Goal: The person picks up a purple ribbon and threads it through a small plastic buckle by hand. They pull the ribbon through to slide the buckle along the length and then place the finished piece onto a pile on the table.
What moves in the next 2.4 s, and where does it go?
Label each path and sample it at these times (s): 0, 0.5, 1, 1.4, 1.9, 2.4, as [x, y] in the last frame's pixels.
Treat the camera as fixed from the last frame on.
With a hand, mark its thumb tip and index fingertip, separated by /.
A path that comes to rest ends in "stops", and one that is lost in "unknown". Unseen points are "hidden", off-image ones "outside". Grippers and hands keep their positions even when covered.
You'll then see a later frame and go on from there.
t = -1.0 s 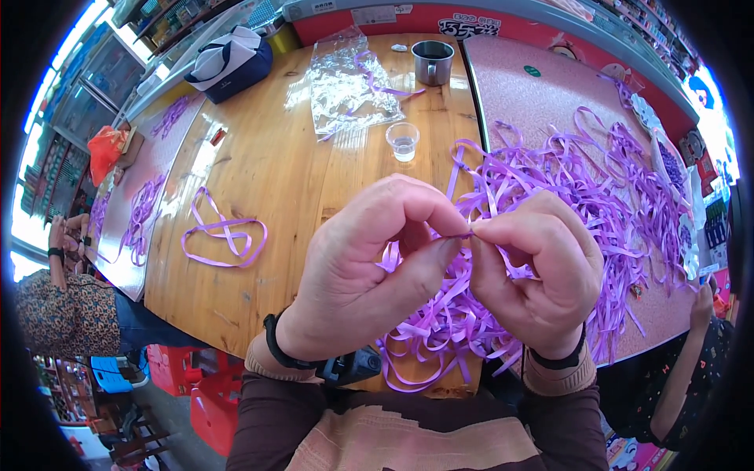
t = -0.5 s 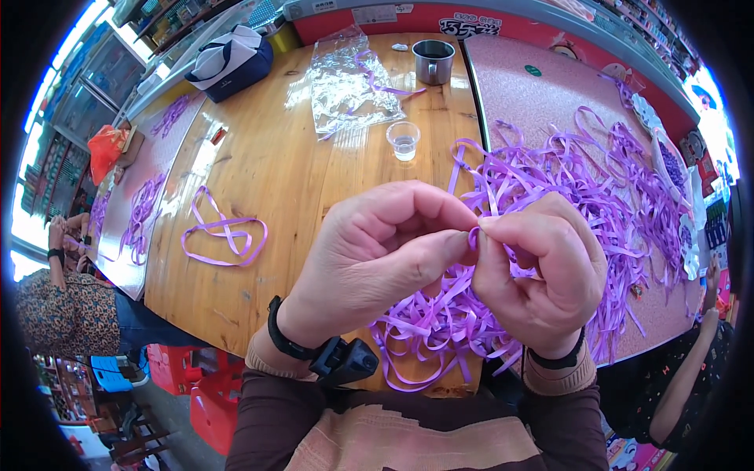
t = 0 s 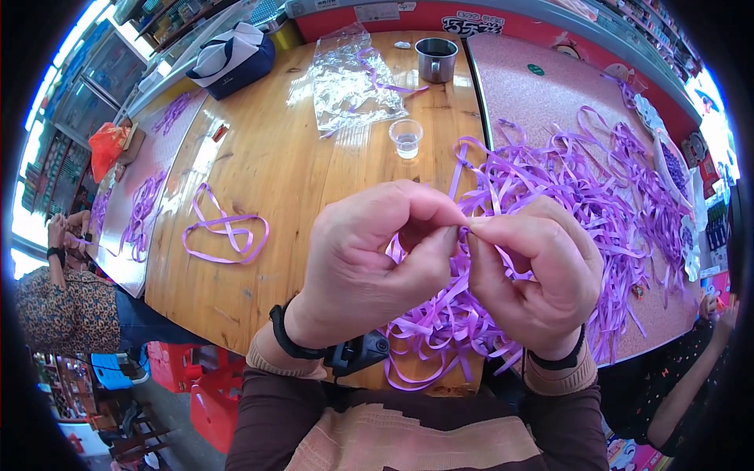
purple ribbon with small buckle: [464, 233] [457, 225] [461, 226] [501, 236] [459, 341] [450, 405]
left hand: [447, 232]/[454, 225] [427, 222]/[432, 211] [420, 216]/[427, 208] [373, 201]/[388, 195] [441, 345]/[453, 324] [325, 383]/[332, 389]
right hand: [482, 233]/[487, 228] [475, 237]/[481, 217] [477, 245]/[492, 234] [511, 248]/[529, 241] [469, 346]/[485, 345] [488, 412]/[495, 409]

